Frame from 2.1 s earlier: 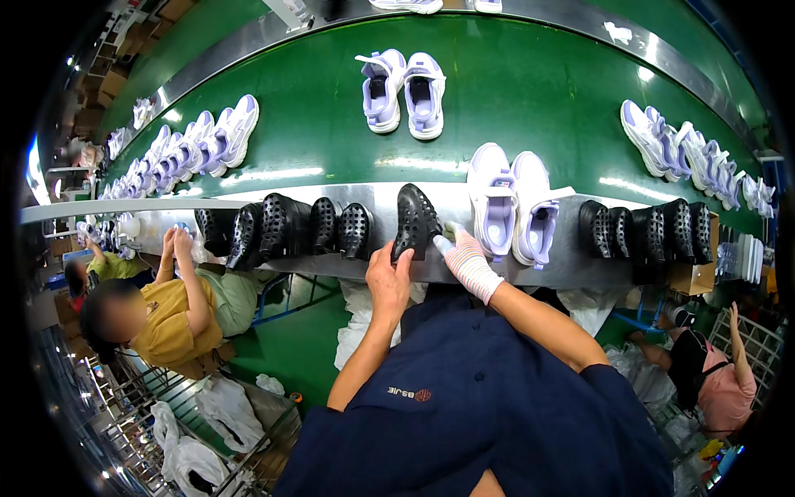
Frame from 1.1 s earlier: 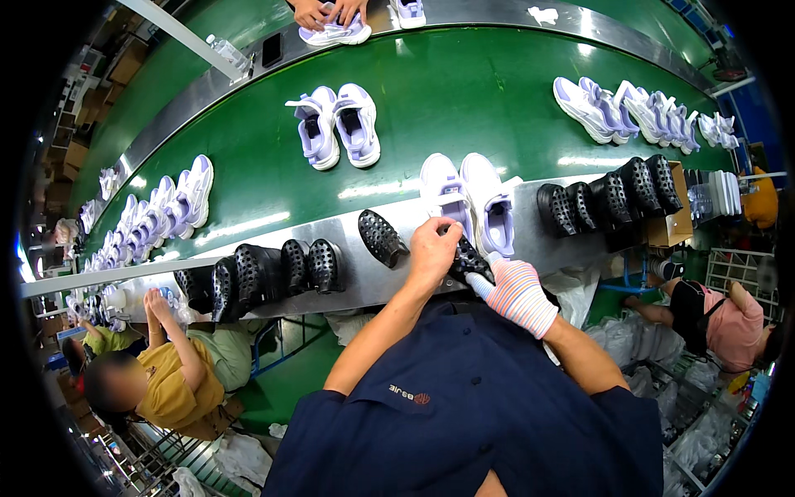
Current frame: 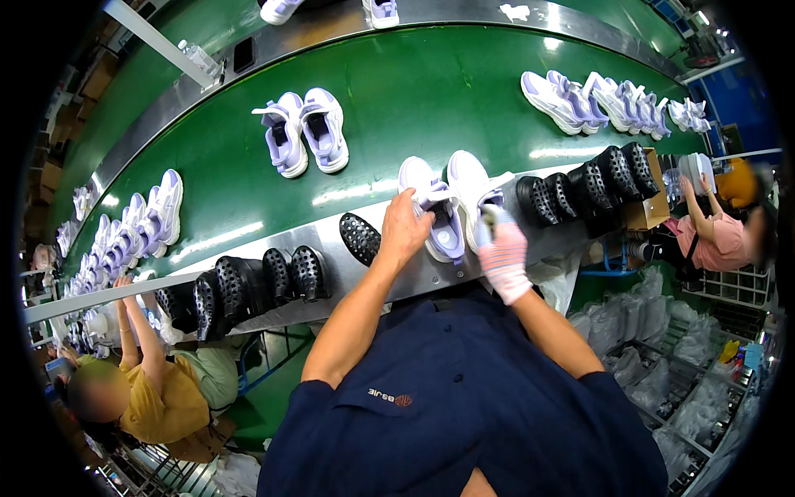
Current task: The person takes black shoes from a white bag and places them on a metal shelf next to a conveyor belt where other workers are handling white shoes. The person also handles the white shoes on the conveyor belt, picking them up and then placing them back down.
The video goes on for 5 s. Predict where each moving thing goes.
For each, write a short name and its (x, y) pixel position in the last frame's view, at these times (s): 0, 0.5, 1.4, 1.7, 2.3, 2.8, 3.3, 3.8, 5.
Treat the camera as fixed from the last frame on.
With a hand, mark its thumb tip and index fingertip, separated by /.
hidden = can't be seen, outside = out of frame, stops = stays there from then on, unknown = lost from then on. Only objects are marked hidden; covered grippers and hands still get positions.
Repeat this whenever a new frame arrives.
white and lilac sneaker: (431, 209) (430, 200) (422, 202) (406, 144) (368, 109) stops
white and lilac sneaker: (473, 195) (470, 197) (462, 198) (447, 145) (410, 101) stops
white and lilac sneaker: (549, 102) (549, 102) (549, 102) (549, 102) (518, 101) (463, 190) (461, 201) stops
white and lilac sneaker: (575, 102) (575, 102) (575, 102) (575, 102) (545, 103) (506, 183) (529, 184) stops
black perforated shoe insert: (437, 212) (439, 207) (431, 218) (412, 145) (369, 103) stops
left hand: (427, 216)/(412, 192) (436, 216)/(415, 188) (463, 264)/(463, 239) (432, 186)/(431, 174) (372, 240)/(326, 243) (432, 209)/(426, 206) outside outside (522, 228)/(512, 209)
right hand: (474, 227)/(482, 207) (484, 217)/(497, 208) (477, 232)/(478, 222) (530, 160)/(536, 156) (541, 108)/(543, 113) (494, 214)/(500, 214) (573, 218)/(584, 210) (600, 207)/(616, 199) (540, 263)/(545, 269)

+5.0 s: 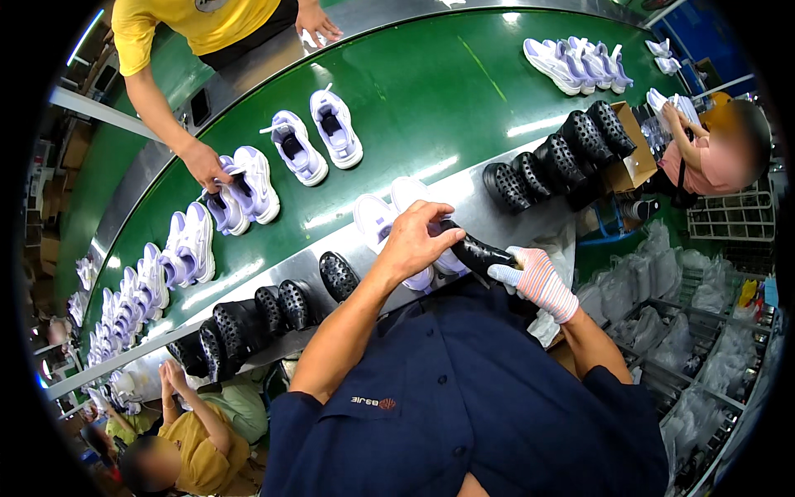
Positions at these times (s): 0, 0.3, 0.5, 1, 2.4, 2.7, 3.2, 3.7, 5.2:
white and lilac sneaker: (415, 201) (415, 201) (415, 201) (441, 209) (441, 210) (441, 210) (441, 210) (441, 210) (415, 219)
black perforated shoe insert: (476, 253) (474, 266) (471, 259) (455, 229) hidden hidden hidden hidden (425, 237)
black perforated shoe insert: hidden hidden hidden hidden (370, 259) (401, 297) (425, 281) (407, 246) (394, 257)
left hand: (462, 237)/(451, 217) (469, 277)/(459, 251) (457, 262)/(447, 238) (448, 224)/(441, 200) (389, 303)/(365, 291) (383, 260)/(383, 257) (402, 251)/(389, 249) (395, 238)/(397, 229) (441, 288)/(432, 261)
right hand: (490, 271)/(501, 274) (481, 278)/(498, 277) (478, 278)/(498, 276) (460, 242)/(462, 229) (370, 279)/(365, 267) (401, 296)/(398, 282) (438, 304)/(462, 287) (419, 258)/(422, 245) (432, 244)/(440, 230)

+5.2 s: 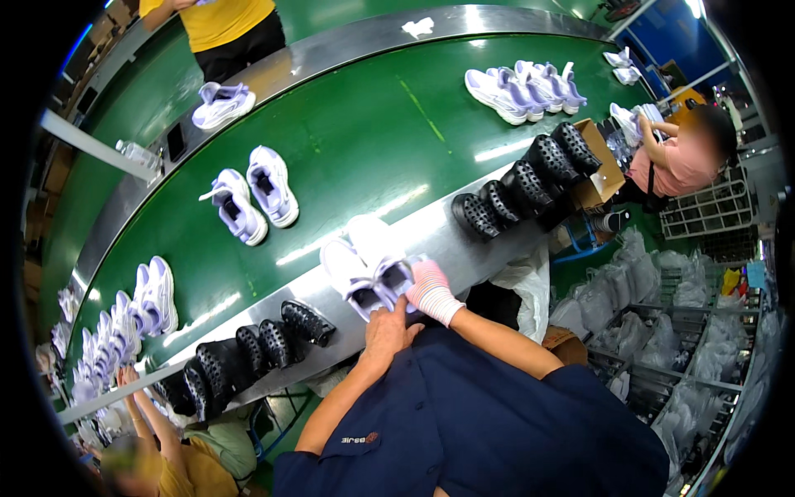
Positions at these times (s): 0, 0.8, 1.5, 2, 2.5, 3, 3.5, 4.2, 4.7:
white and lilac sneaker: (353, 278) (307, 189) stops
white and lilac sneaker: (384, 258) (347, 167) stops
white and lilac sneaker: (494, 97) (494, 97) (422, 82) (378, 255) (392, 249) (392, 249) (392, 249) (392, 249) (392, 264)
white and lilac sneaker: (520, 94) (507, 98) (461, 91) (413, 246) (425, 255) (425, 255) (423, 242) (434, 235) (433, 242)
black perforated shoe insert: (394, 276) (344, 163) stops
black perforated shoe insert: (364, 298) (305, 186) stops
black perforated shoe insert: hidden hidden hidden hidden hidden (482, 280) (454, 276) (445, 251) hidden
left hand: (414, 326)/(403, 299) (325, 282)/(319, 275) (362, 269)/(356, 260) (398, 289)/(366, 263) (380, 294)/(377, 281) (460, 265)/(449, 240) (430, 257)/(426, 248) (438, 256)/(425, 223) (409, 287)/(392, 284)
right hand: (402, 283)/(409, 268) (517, 108)/(521, 114) (453, 89)/(451, 91) (420, 279)/(419, 272) (547, 207)/(561, 194) (500, 290)/(498, 270) (466, 286)/(481, 279) (444, 254)/(456, 252) (447, 257)/(459, 251)

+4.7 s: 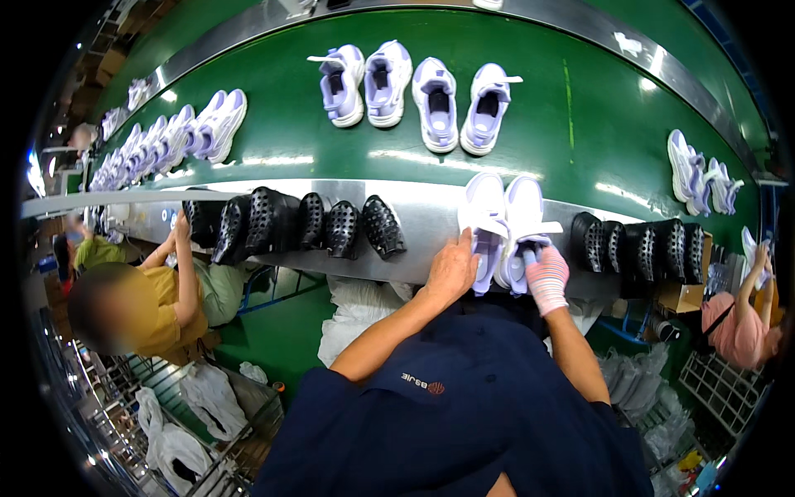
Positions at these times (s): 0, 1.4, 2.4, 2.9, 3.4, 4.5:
white and lilac sneaker: (483, 230) (486, 226) (488, 211) (485, 218) (486, 213) (514, 104)
white and lilac sneaker: (522, 230) (531, 227) (531, 227) (531, 227) (531, 227) (553, 121)
black perforated shoe insert: (384, 226) (430, 263) (471, 245) (489, 237) (491, 228) (512, 110)
left hand: (476, 257)/(463, 243) (425, 229)/(421, 219) (490, 233)/(494, 225) (483, 225)/(485, 211) (476, 250)/(470, 208) (524, 169)/(528, 140)
right hand: (525, 252)/(538, 253) (457, 283)/(462, 262) (494, 263)/(497, 262) (496, 250)/(500, 237) (499, 237)/(508, 236) (616, 161)/(625, 162)

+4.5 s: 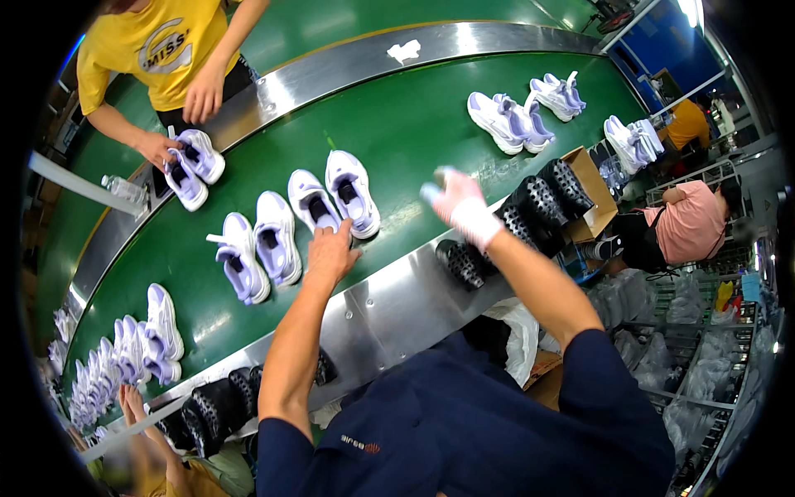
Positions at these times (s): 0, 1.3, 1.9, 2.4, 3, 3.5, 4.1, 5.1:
white and lilac sneaker: (314, 205) (298, 234) stops
white and lilac sneaker: (353, 194) (338, 204) stops
white and lilac sneaker: (493, 123) (384, 258) (336, 329) (336, 329) (349, 309) (355, 309) (358, 313) (365, 303)
white and lilac sneaker: (524, 123) (445, 230) (399, 288) (409, 283) stops
black perforated shoe insert: (347, 191) hidden (332, 213) stops
black perforated shoe insert: (318, 209) (295, 234) stops
black perforated shoe insert: (323, 368) (303, 350) (315, 363) (363, 382) (394, 363) (414, 345) (384, 326) hidden
left hand: (358, 252)/(347, 225) (319, 357)/(310, 351) (341, 377)/(303, 363) (349, 340)/(352, 342) (374, 323)/(382, 329) (368, 325)/(351, 325) (377, 322)/(370, 319) (382, 334)/(347, 306)
right hand: (426, 186)/(440, 174) (425, 242)/(432, 238) (391, 346)/(402, 328) (366, 389)/(364, 362) (409, 382)/(431, 364) (429, 351)/(449, 339) (395, 339)/(398, 329) (389, 320)/(401, 313)

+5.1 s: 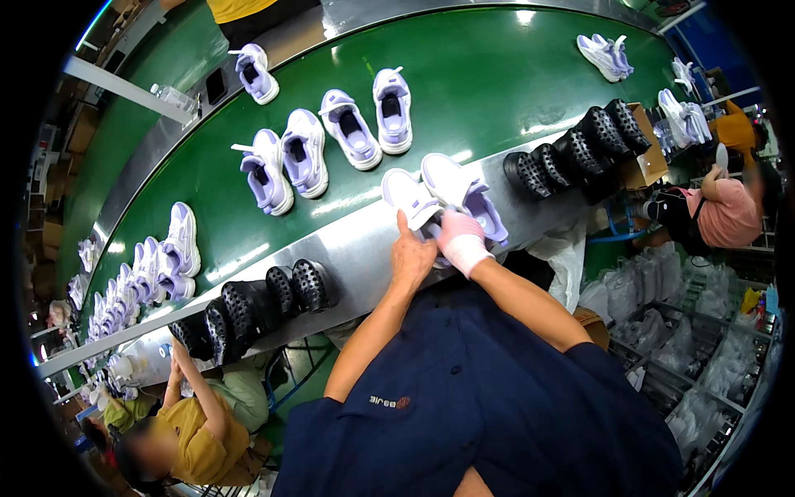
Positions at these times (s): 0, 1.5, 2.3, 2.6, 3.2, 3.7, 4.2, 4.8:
white and lilac sneaker: (414, 205) (422, 204) (422, 204) (422, 204) (427, 212) (441, 191) (444, 151) (417, 88)
white and lilac sneaker: (465, 198) (470, 187) (476, 185) (482, 192) (463, 205) (478, 185) (476, 141) (452, 90)
black perforated shoe insert: hidden (517, 234) (494, 200) (489, 203) hidden hidden hidden hidden
left hand: (427, 242)/(393, 211) (492, 216)/(472, 189) (487, 191)/(486, 178) (491, 214)/(462, 178) (436, 250)/(409, 228) (438, 253)/(416, 228) (415, 293)/(406, 282) (327, 328)/(311, 333)
right hand: (436, 229)/(448, 225) (523, 247)/(534, 251) (499, 215)/(504, 205) (502, 213)/(511, 207) (475, 219)/(482, 221) (474, 259)/(470, 234) (476, 184)/(487, 183) (456, 138)/(452, 127)

